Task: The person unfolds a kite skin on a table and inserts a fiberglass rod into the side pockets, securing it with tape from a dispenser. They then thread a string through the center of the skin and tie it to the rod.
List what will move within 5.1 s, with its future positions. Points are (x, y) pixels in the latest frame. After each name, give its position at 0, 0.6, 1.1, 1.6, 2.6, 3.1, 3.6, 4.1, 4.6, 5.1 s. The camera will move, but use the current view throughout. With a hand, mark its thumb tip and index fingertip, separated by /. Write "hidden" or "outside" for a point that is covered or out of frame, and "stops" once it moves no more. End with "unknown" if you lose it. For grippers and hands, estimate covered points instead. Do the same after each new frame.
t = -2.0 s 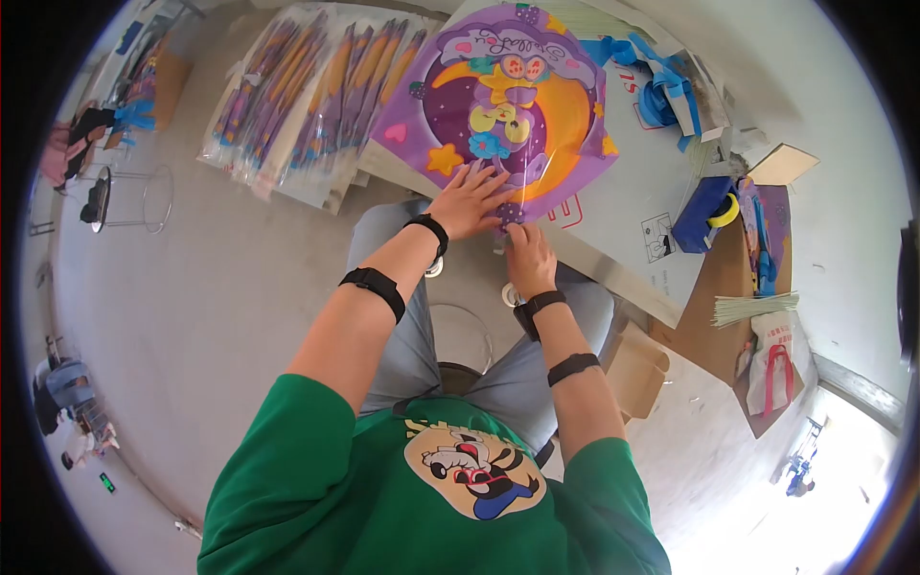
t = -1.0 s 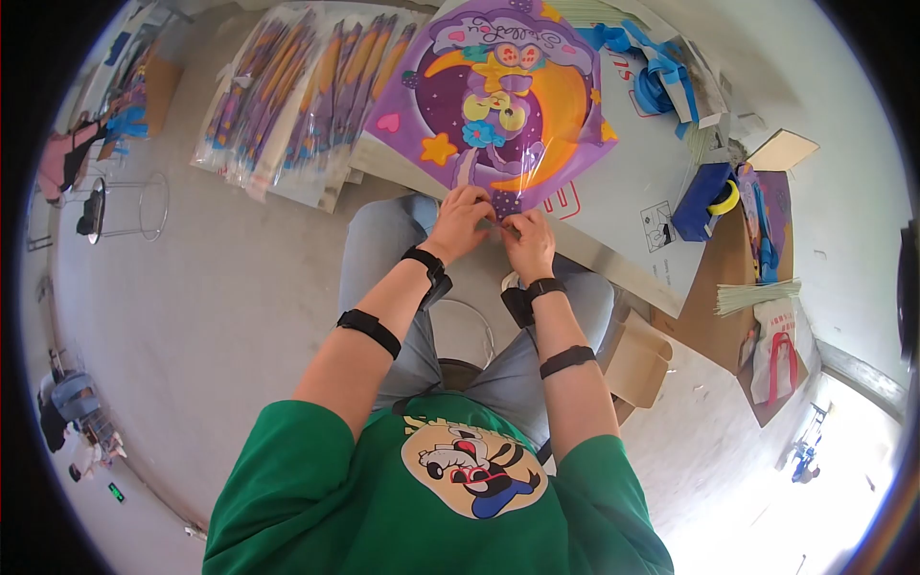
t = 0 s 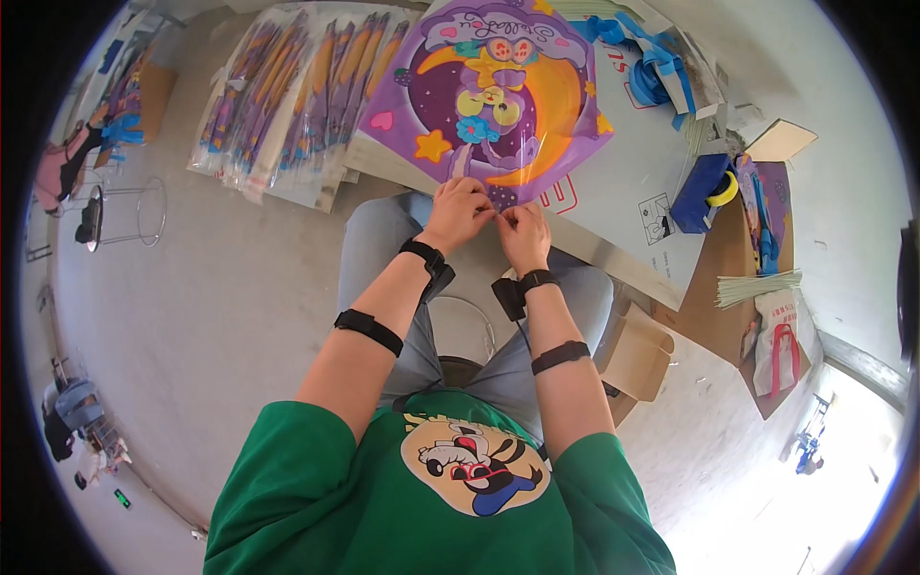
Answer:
piece of clear tape: hidden hidden hidden hidden hidden hidden hidden (701, 224) (621, 227) (506, 236)
left hand: (489, 216)/(486, 210) (491, 207)/(485, 203) (493, 207)/(486, 204) (487, 204)/(486, 196) (486, 240)/(506, 206) (492, 233)/(513, 200) (491, 185)/(496, 152) unknown
right hand: (498, 220)/(505, 222) (499, 218)/(506, 220) (498, 215)/(506, 219) (500, 216)/(508, 218) (523, 252)/(531, 226) (599, 256)/(601, 246) (702, 216)/(698, 218) (708, 226)/(704, 225) (675, 238)/(674, 238) (515, 239)/(509, 242)

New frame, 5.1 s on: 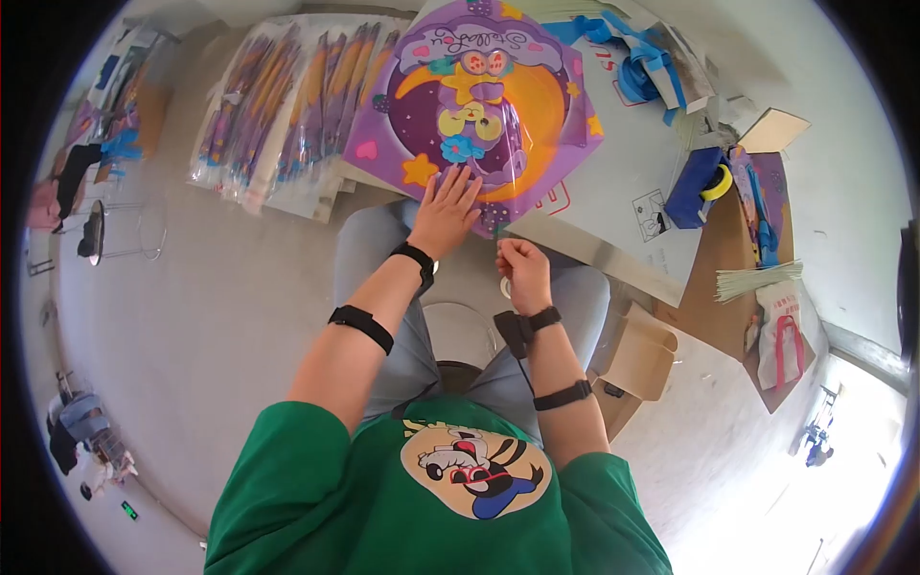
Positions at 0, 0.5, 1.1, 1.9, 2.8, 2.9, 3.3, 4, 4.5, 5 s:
purple cartoon kite skin: (471, 115) (464, 119) (468, 117) (460, 121) (458, 123) (459, 122) (460, 119) (436, 136) (439, 180) (462, 167)
piece of clear tape: (499, 239) (483, 240) (486, 243) (484, 249) (476, 245) (476, 244) hidden hidden hidden hidden
left hand: (473, 209)/(477, 179) (471, 226)/(476, 236) (488, 226)/(487, 231) (485, 229)/(483, 235) (483, 234)/(482, 237) (482, 234)/(481, 236) (477, 231)/(479, 235) (381, 286)/(391, 280) (380, 387)/(391, 368) (462, 423)/(467, 385)
right hand: (508, 241)/(502, 244) (492, 243)/(489, 248) (489, 243)/(485, 248) (502, 268)/(499, 270) (482, 245)/(474, 248) (482, 244)/(475, 247) (484, 246)/(481, 242) (572, 204)/(581, 179) (499, 270)/(544, 224) (529, 261)/(543, 237)

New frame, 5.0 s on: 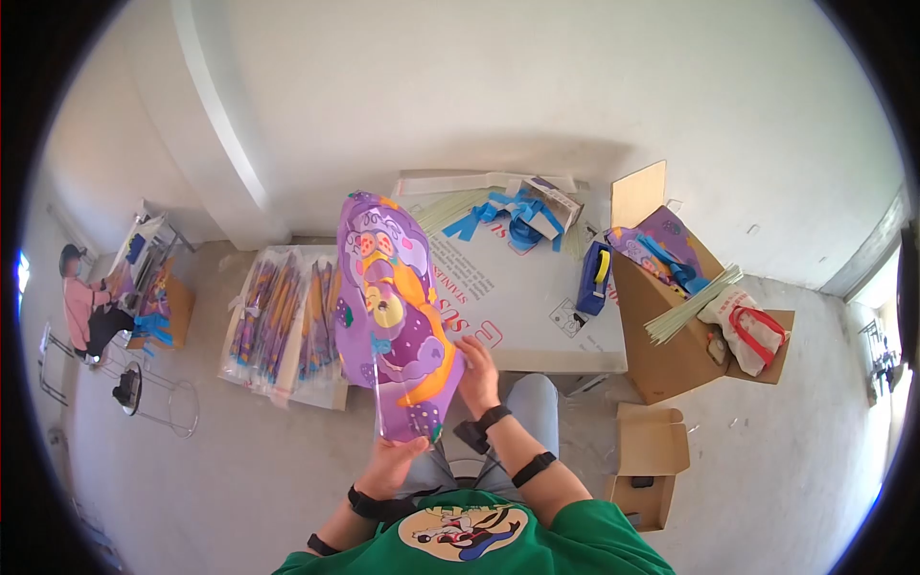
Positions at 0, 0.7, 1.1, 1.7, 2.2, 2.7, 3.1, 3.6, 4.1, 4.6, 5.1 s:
purple cartoon kite skin: (394, 309) (384, 319) (372, 357) (443, 305) (446, 318) stops
thin fiberglass rod: hidden hidden hidden hidden hidden hidden hidden (556, 287) (621, 283) (571, 208) (594, 238)
thin fiberglass rod: hidden hidden hidden hidden hidden hidden hidden (557, 287) (633, 261) (600, 233) (596, 238)
left hand: (421, 437)/(421, 415) (352, 416)/(357, 401) (256, 408)/(255, 396) (426, 203)/(426, 219) (391, 305)/(400, 287) (447, 321)/(445, 301) stops
right hand: (458, 362)/(458, 343) (446, 364)/(454, 328) (494, 397)/(480, 385) (532, 307)/(536, 306) (551, 317)/(554, 301) (542, 335)/(545, 317) (549, 281)/(569, 270) (552, 287)/(550, 289) (608, 283)/(603, 282) (559, 243)/(557, 250) (566, 247)/(561, 260)

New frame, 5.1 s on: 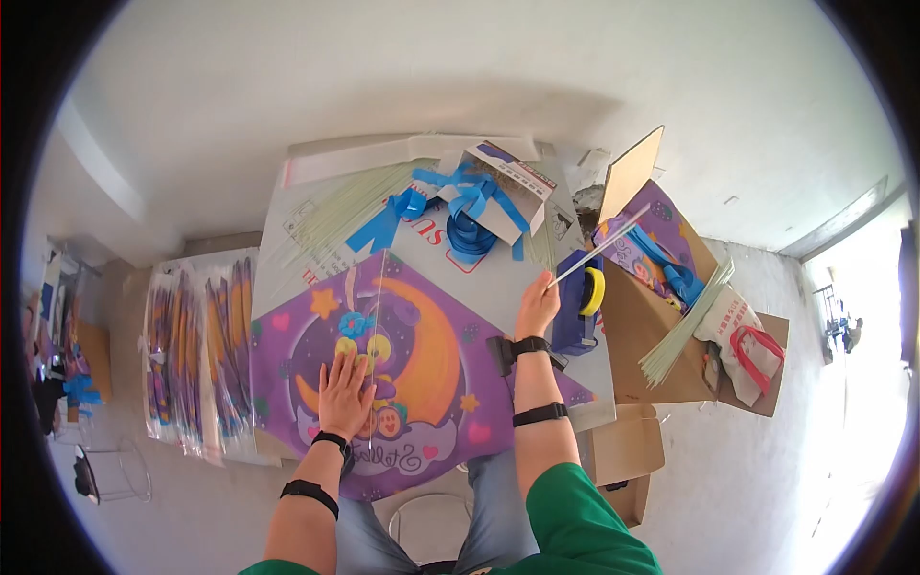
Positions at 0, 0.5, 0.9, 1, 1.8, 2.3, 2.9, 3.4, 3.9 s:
thin fiberglass rod: (586, 257) (572, 264) (481, 275) (480, 272) (536, 276) (528, 275) (521, 274) (472, 300) (474, 291)
thin fiberglass rod: (589, 257) (574, 264) (484, 275) (485, 272) (545, 274) (542, 273) (534, 272) (480, 298) (478, 290)
small white rod end cap: hidden hidden hidden hidden hidden hidden hidden (438, 288) (415, 274)
left hand: (371, 387)/(363, 358) (371, 388)/(363, 357) (372, 389)/(363, 359) (368, 389)/(362, 358) (493, 189)/(496, 184) (490, 170)/(490, 161) (506, 183)/(503, 180) (440, 281)/(435, 289) (418, 278)/(419, 280)
right hand: (544, 272)/(534, 288) (539, 282)/(525, 296) (473, 336)/(471, 348) (474, 336)/(469, 347) (524, 321)/(514, 325) (525, 320)/(514, 325) (522, 318)/(509, 322) (499, 333)/(496, 326) (496, 323)/(493, 314)

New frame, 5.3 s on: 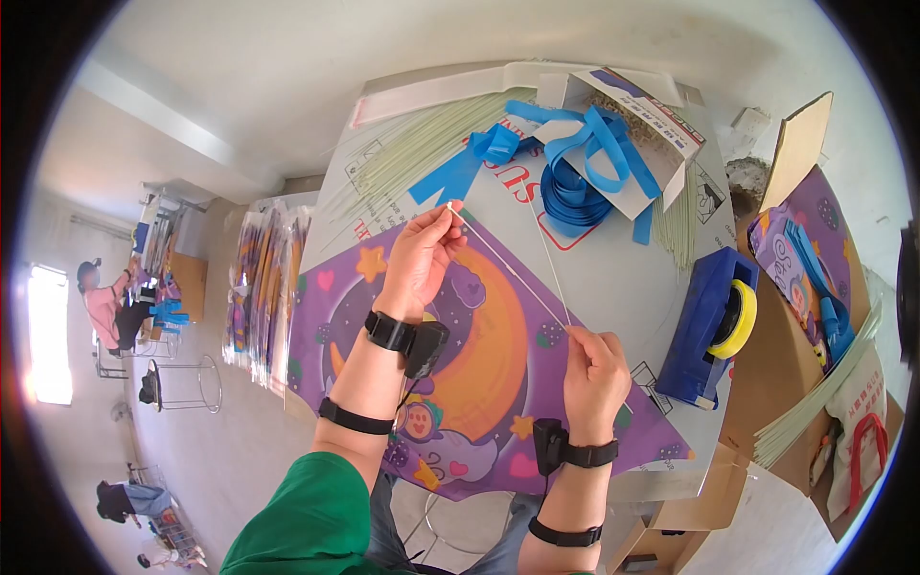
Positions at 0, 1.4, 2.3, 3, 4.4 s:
thin fiberglass rod: (540, 302) (530, 315) (435, 291) stops
thin fiberglass rod: (561, 295) (564, 305) (571, 316) (569, 317) (508, 299)
small white rod end cap: (511, 270) (511, 270) (511, 270) (478, 236) (407, 213)
right hand: (579, 340)/(574, 333) (564, 342)/(560, 334) (567, 348)/(580, 348) (573, 338)/(580, 338) (556, 340)/(547, 326)

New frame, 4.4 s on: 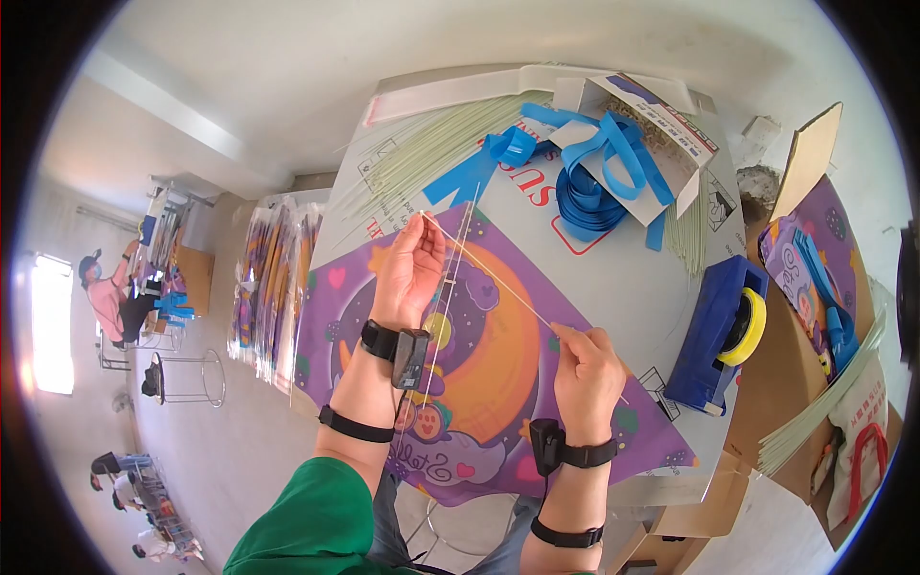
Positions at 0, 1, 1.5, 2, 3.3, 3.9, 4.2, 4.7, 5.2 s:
thin fiberglass rod: (523, 302) (526, 299) (530, 314) (595, 374) (620, 392) stops
small white rod end cap: (423, 213) (421, 210) (424, 209) (508, 266) (545, 299) (546, 300) (548, 299) stops
left hand: (416, 219)/(418, 216) (414, 216)/(417, 214) (442, 240)/(441, 238) (577, 365)/(571, 361) (581, 416)/(610, 386) (583, 418)/(613, 390) (584, 417)/(616, 393) (597, 405)/(628, 387) (607, 398)/(629, 387)
right hand: (569, 344)/(561, 330) (572, 341)/(563, 329) (567, 345)/(563, 341) (614, 390)/(616, 389) (644, 413)/(641, 412) stops

